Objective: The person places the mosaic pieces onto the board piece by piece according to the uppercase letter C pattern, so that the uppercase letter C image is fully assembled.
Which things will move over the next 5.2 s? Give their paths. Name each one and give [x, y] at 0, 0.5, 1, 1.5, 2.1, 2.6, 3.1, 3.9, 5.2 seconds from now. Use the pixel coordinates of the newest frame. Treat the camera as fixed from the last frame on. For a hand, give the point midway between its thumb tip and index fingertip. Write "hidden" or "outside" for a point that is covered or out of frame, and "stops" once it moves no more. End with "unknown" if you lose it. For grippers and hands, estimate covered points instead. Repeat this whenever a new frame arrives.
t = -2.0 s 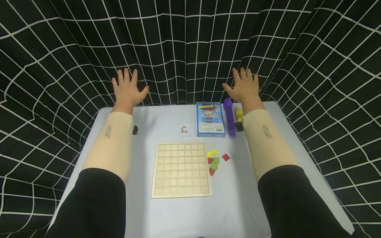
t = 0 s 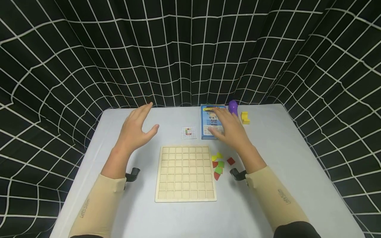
yellow quarter-circle tile: [219, 155] [219, 155] [219, 155] [219, 155] [220, 155] [216, 149] [202, 148] [192, 155] [192, 156]
left hand: [158, 114] [162, 138] [164, 152] [164, 158] [165, 161] stops
right hand: [214, 119] [213, 130] [215, 144] [221, 154] [223, 155] [219, 149] [205, 149] [194, 156] [215, 148]

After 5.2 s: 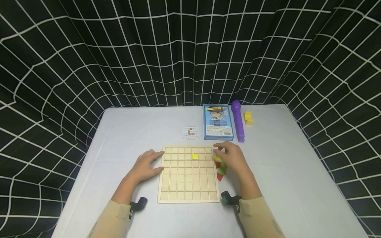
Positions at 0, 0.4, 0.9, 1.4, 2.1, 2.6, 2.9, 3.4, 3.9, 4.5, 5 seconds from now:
red square tile: [234, 162] [234, 162] [234, 161] [234, 161] [222, 145] [202, 143] [193, 148] [189, 155] stops
right hand: [218, 149] [233, 151] [239, 164] [239, 164] [227, 146] [207, 144] [198, 148] [194, 156] [193, 158] [213, 150] [222, 159]

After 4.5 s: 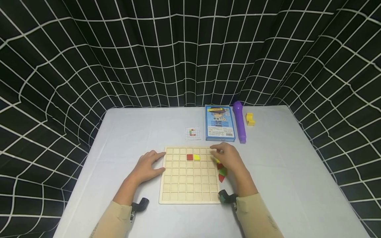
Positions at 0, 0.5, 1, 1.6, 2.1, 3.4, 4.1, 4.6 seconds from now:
yellow quarter-circle tile: [218, 160] [219, 160] [221, 157] [221, 158] [220, 155] [188, 147] [183, 156] [183, 157]
right hand: [215, 151] [223, 160] [224, 160] [225, 157] [226, 156] [193, 147] [188, 157] [188, 157]

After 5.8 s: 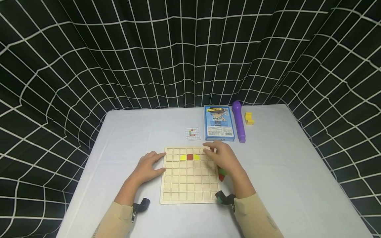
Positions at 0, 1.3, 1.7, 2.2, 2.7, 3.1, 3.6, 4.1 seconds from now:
green square tile: hidden [226, 165] [226, 159] [217, 152] [196, 154] [185, 160] [183, 164] [183, 164]
right hand: [207, 148] [232, 166] [232, 160] [222, 154] [201, 155] [190, 162] [188, 164] [188, 166]

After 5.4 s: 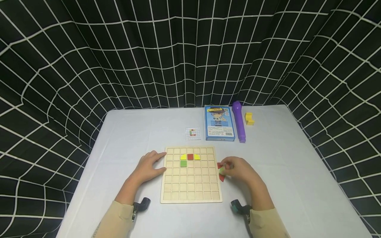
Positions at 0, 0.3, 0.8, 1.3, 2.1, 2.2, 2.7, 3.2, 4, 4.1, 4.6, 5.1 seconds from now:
green square tile: [223, 171] [223, 171] [224, 165] [214, 155] [190, 163] [187, 165] [183, 172] stops
right hand: [225, 170] [230, 175] [230, 169] [220, 157] [194, 164] [192, 166] [189, 172] [189, 172] [208, 167] [212, 167] [226, 169] [224, 167]

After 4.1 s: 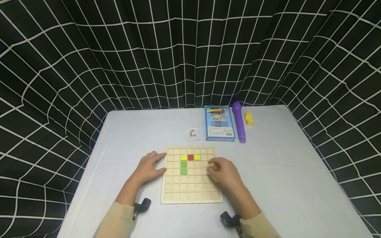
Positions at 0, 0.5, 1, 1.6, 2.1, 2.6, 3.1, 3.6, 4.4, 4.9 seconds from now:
red quarter-circle tile: [220, 165] [220, 165] [221, 166] [222, 163] [226, 162] [224, 161] [223, 158] [214, 156] [189, 171] [184, 179]
right hand: [212, 167] [227, 169] [224, 167] [226, 166] [228, 165] [230, 163] [228, 160] [218, 158] [192, 172] [189, 181]

